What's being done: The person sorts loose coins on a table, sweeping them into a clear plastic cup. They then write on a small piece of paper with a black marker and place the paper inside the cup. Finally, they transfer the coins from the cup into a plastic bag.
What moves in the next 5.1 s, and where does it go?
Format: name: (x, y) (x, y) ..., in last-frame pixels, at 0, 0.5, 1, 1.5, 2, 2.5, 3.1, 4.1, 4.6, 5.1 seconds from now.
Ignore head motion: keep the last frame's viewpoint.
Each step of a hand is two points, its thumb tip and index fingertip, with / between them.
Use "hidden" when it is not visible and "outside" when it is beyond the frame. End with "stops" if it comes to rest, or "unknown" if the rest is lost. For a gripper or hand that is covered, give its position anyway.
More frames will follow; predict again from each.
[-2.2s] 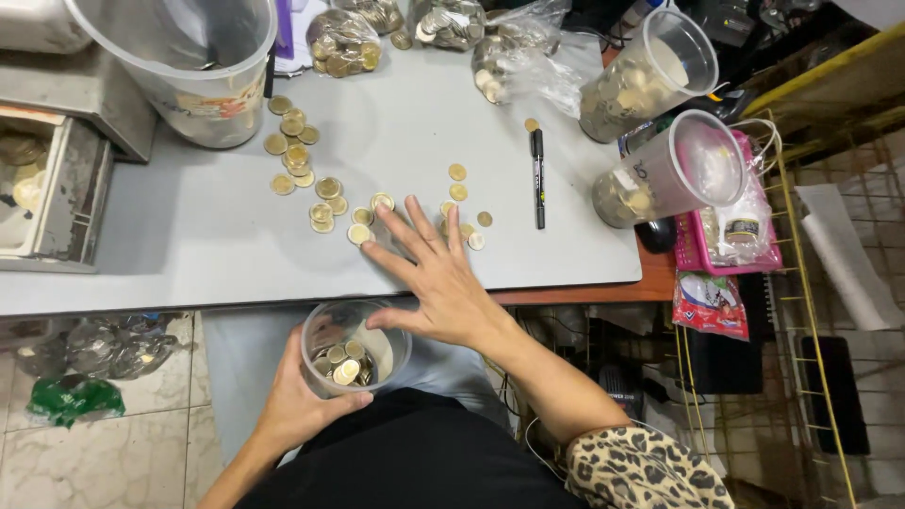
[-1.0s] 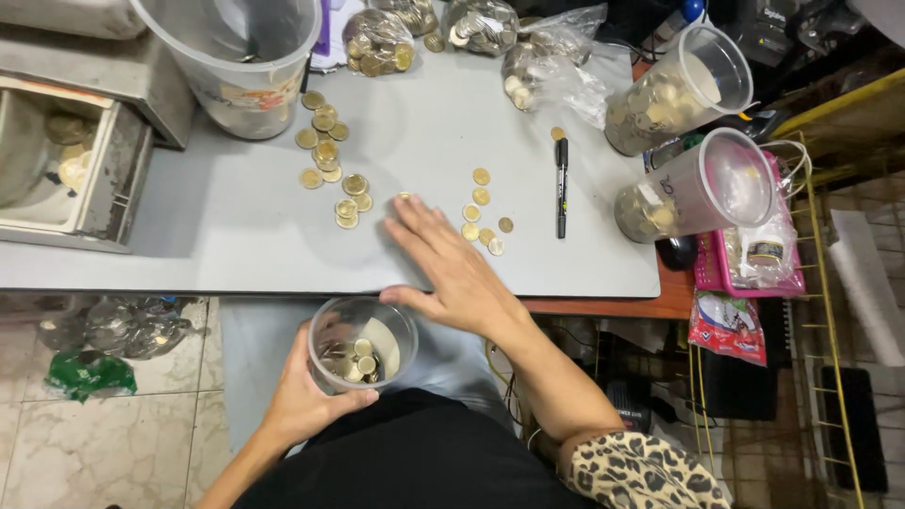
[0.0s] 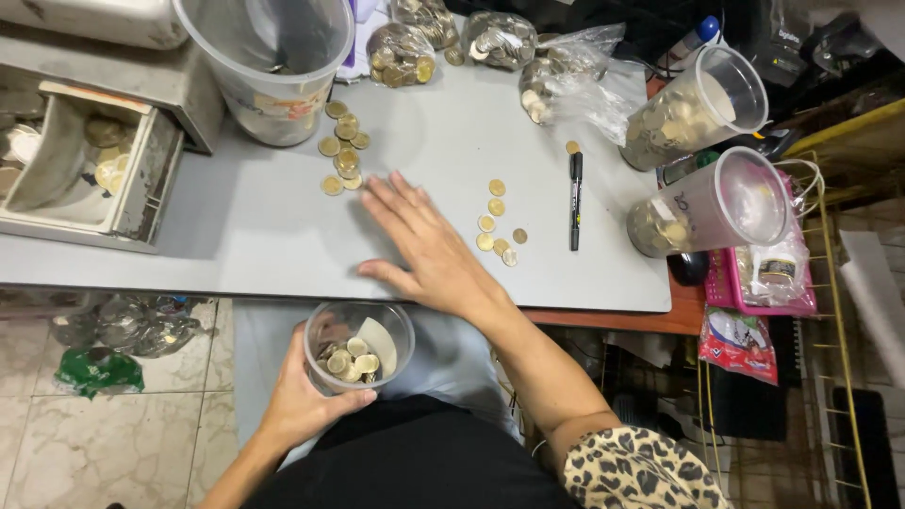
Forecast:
clear plastic cup with coins: (358, 348) (357, 347) (356, 348) (343, 349) (345, 354) (346, 348) (353, 342) (384, 349) stops
bunch of gold and silver coins: (344, 141) (344, 141) (344, 141) (344, 141) (344, 141) (344, 141) (373, 190) (419, 236) (412, 222) (412, 222)
left hand: (372, 395)/(331, 317) (373, 394)/(331, 315) (369, 397)/(331, 319) (360, 399)/(318, 325) (361, 403)/(321, 327) (363, 398)/(324, 321) (364, 393)/(330, 319) (396, 397)/(359, 317) stops
right hand: (360, 273)/(362, 194) (362, 281)/(360, 223) (364, 273)/(365, 207) (320, 273)/(320, 206) (359, 187)/(370, 149) (417, 179)/(403, 153) (369, 233)/(349, 195) (422, 329)/(426, 275) (396, 351)/(399, 280) (417, 310)/(424, 260)

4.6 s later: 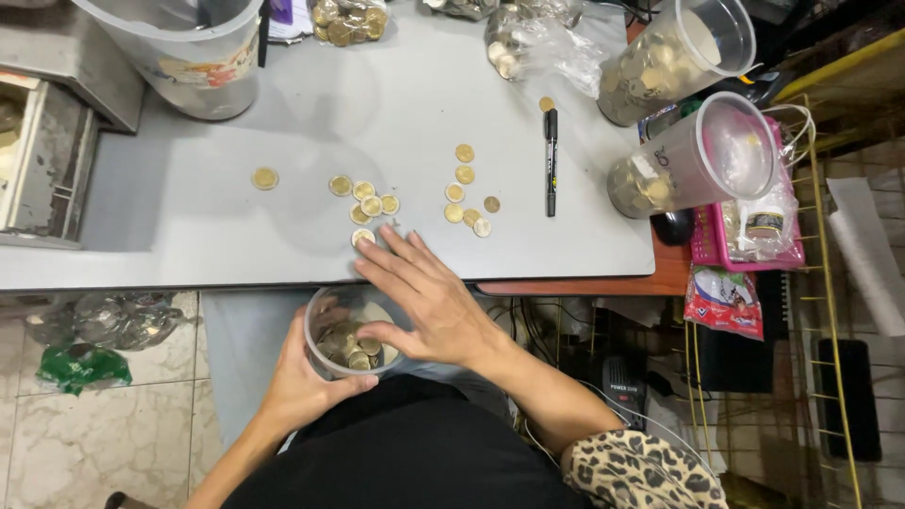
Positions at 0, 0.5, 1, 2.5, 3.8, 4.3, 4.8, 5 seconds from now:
clear plastic cup with coins: (355, 332) (357, 331) (361, 332) (354, 331) (172, 325) (295, 101) (366, 158) (366, 158)
left hand: (374, 380)/(330, 301) (371, 379)/(330, 301) (374, 380)/(335, 300) (368, 382)/(327, 302) (229, 406)/(145, 255) (346, 186)/(262, 66) (304, 224)/(293, 197) (322, 222)/(344, 225)
right hand: (358, 336)/(356, 260) (381, 291)/(383, 237) (407, 257)/(402, 219) (342, 307)/(347, 216) (431, 270)/(404, 243) (487, 263)/(475, 223) (621, 293)/(622, 259) (780, 306)/(791, 289)

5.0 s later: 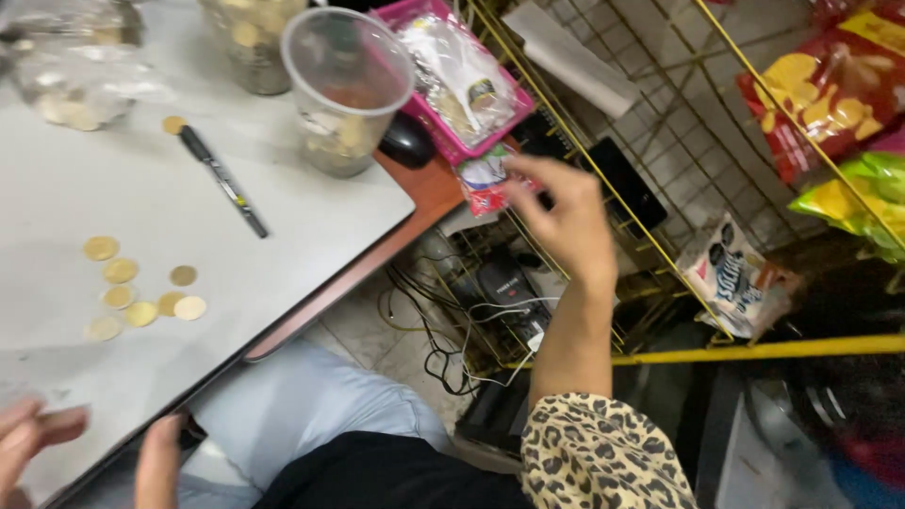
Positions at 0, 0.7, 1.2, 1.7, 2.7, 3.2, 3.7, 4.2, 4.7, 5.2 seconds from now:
black marker: (225, 182) (225, 182) (225, 182) (225, 182) (225, 182) (225, 182) (225, 182) (225, 182) (239, 224) (204, 105)
black marker cap: (194, 141) (194, 141) (194, 141) (194, 141) (194, 141) (194, 141) (194, 141) (194, 141) (151, 170) (106, 200)
white sheet of paper: (573, 59) (579, 61) (430, 390) (443, 336) (437, 290) (552, 215) (604, 120) (583, 115) stops
small white paper scrap: hidden hidden hidden hidden (377, 316) (273, 284) (77, 133) (61, 164) (32, 169) (32, 169)
left hand: (21, 443)/(70, 414) (320, 390)/(299, 349) (420, 419)/(368, 251) (420, 383)/(379, 228) (387, 268)/(378, 285) (243, 220)/(262, 245) (117, 217)/(131, 198) (136, 207)/(128, 200) (164, 208)/(164, 169) (102, 186)/(90, 221)
right hand: (502, 186)/(502, 164) (604, 95)/(614, 56) (451, 344)/(463, 361) (484, 314)/(494, 299) (387, 282)/(420, 263) (575, 113)/(580, 137) (650, 98)/(681, 81) (233, 164)/(215, 138) (175, 207)/(171, 215) (156, 79)/(142, 92)

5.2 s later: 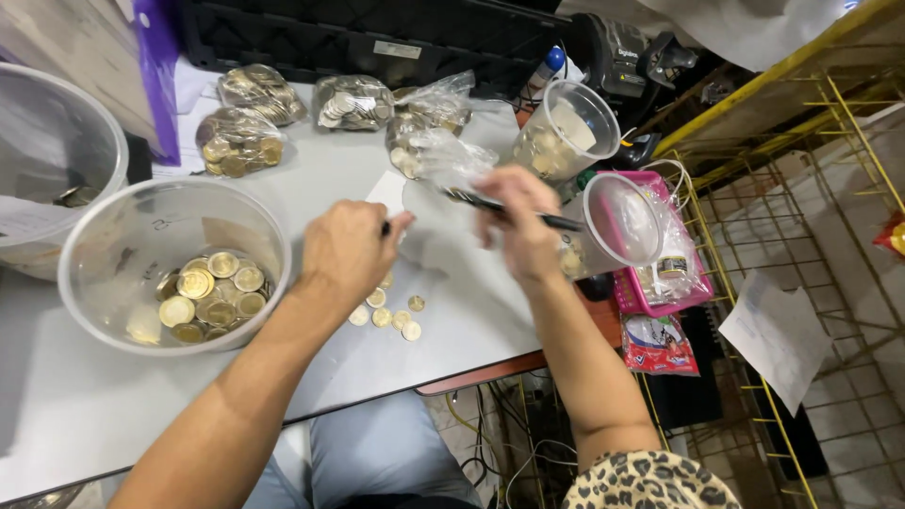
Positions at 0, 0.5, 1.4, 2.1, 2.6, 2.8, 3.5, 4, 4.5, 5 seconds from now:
black marker: (512, 209) (444, 203) (441, 204) (432, 209) (446, 203) (441, 204) (447, 202) (451, 204) (455, 191) (434, 217)
black marker cap: (386, 228) hidden hidden hidden hidden hidden hidden hidden (454, 296) (443, 235)
small white paper scrap: (387, 195) (387, 195) (387, 195) (387, 195) (387, 195) (387, 195) (387, 195) (380, 190) (357, 172) hidden
left hand: (403, 223)/(376, 239) (390, 262)/(397, 229) (386, 262)/(396, 230) (385, 265)/(395, 236) (387, 265)/(398, 232) (386, 265)/(396, 234) (387, 266)/(398, 234) (386, 248)/(402, 226) (456, 322)/(447, 310) (456, 253)/(421, 252)
right hand: (502, 186)/(479, 185) (404, 203)/(409, 198) (402, 205)/(405, 202) (388, 216)/(391, 209) (406, 203)/(411, 201) (402, 206)/(407, 203) (408, 205)/(411, 202) (406, 194)/(400, 182) (391, 160)/(390, 162) (266, 216)/(235, 185)

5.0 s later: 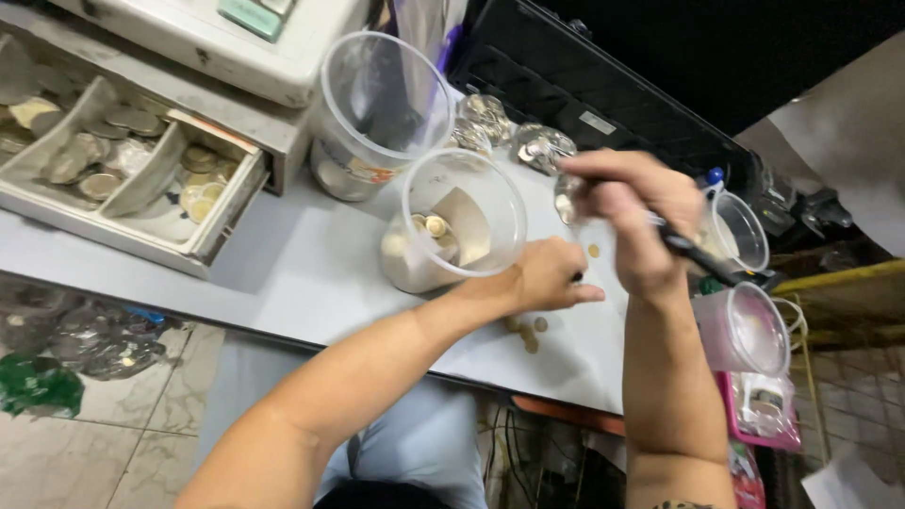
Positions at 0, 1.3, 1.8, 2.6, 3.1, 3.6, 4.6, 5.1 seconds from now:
black marker: (682, 246) (629, 274) (577, 292) stops
black marker cap: (577, 277) (562, 260) (579, 258) stops
bunch of small gold coins: (526, 329) (526, 329) (526, 329) (526, 329) (526, 329) (526, 329) (452, 428) (464, 441)
left hand: (607, 293)/(568, 282) (579, 268)/(587, 239) (598, 342)/(592, 333) (427, 375)/(445, 393) (77, 102)/(86, 121) (385, 388)/(393, 403) (455, 402)/(472, 415) (472, 403)/(473, 436)
right hand: (600, 196)/(563, 170) (610, 261)/(598, 258) (627, 336)/(611, 289) (453, 457)/(448, 423) (465, 413)/(458, 403) (531, 367)/(536, 353) (526, 343)/(535, 296) (583, 316)/(587, 283)

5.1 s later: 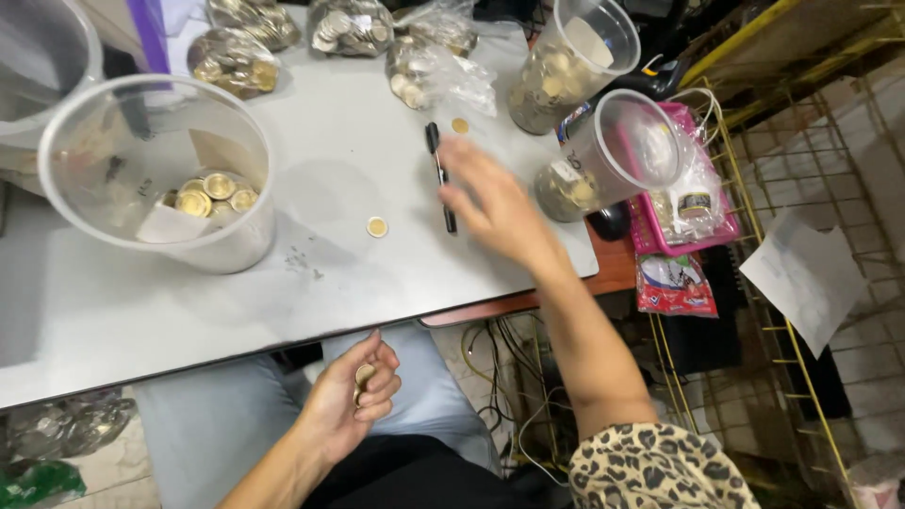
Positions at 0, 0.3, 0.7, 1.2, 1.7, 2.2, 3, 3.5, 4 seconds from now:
open clear plastic bag of coins: (433, 76) (433, 76) (433, 76) (433, 76) (433, 76) (433, 76) (433, 76) (433, 76) (446, 26)
silver-rimmed gold coin: (376, 226) (376, 226) (376, 226) (267, 250) (108, 284) outside hidden hidden hidden
left hand: (378, 333)/(390, 364) (365, 335)/(387, 349) (323, 341)/(343, 378) unknown
right hand: (444, 199)/(437, 162) (473, 198)/(478, 177) (358, 324)/(341, 282) (358, 326)/(351, 283) (261, 377)/(248, 373) outside outside (413, 111)/(414, 63) outside

